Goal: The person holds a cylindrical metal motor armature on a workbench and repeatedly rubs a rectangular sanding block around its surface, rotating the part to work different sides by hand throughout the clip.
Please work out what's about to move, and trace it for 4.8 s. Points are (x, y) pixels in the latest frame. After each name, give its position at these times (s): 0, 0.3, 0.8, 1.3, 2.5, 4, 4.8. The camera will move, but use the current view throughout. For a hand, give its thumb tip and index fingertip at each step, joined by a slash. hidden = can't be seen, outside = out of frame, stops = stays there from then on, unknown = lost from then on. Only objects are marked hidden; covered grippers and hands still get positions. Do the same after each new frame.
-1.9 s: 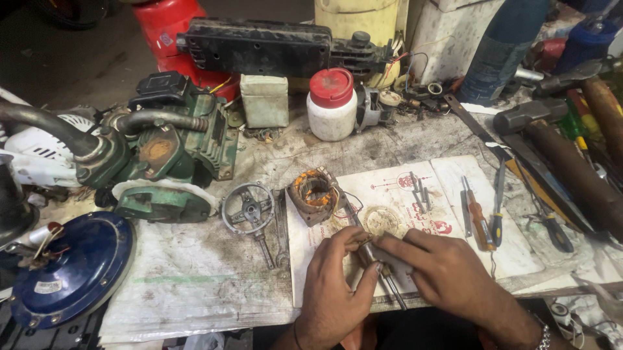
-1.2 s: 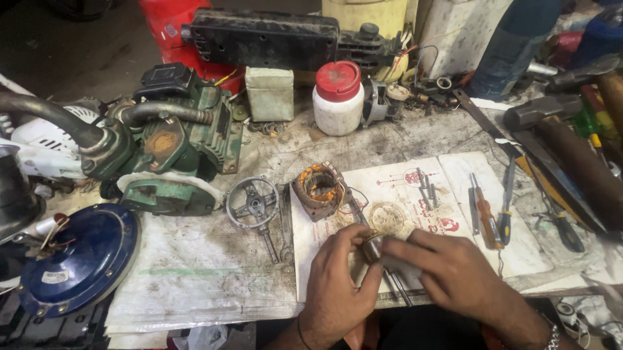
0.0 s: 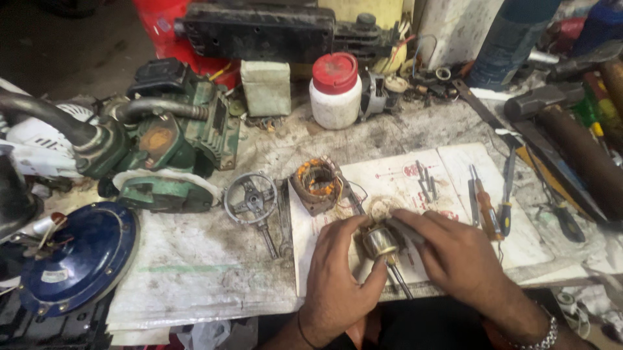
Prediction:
gray rectangular sanding block: (407, 231) (417, 223) (395, 243) (395, 249) (389, 237) (394, 241) (394, 242)
right hand: (414, 242)/(397, 208) (421, 232)/(412, 202) (407, 254)/(388, 221) (417, 263)/(385, 232) (405, 257)/(386, 220) (404, 260)/(387, 234) (405, 261)/(388, 235)

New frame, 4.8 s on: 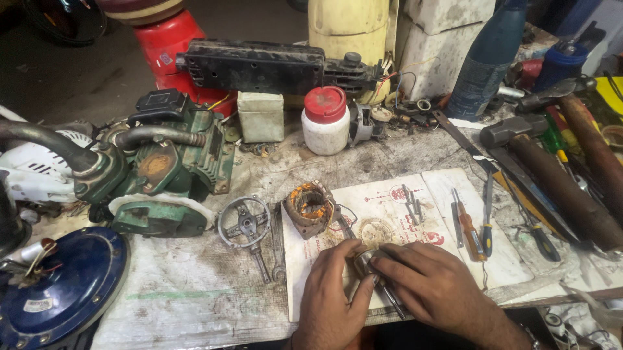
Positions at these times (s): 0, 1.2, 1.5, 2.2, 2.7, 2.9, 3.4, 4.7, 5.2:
right hand: (397, 284)/(379, 258) (394, 289)/(384, 258) (396, 289)/(385, 259) (399, 290)/(389, 266) stops

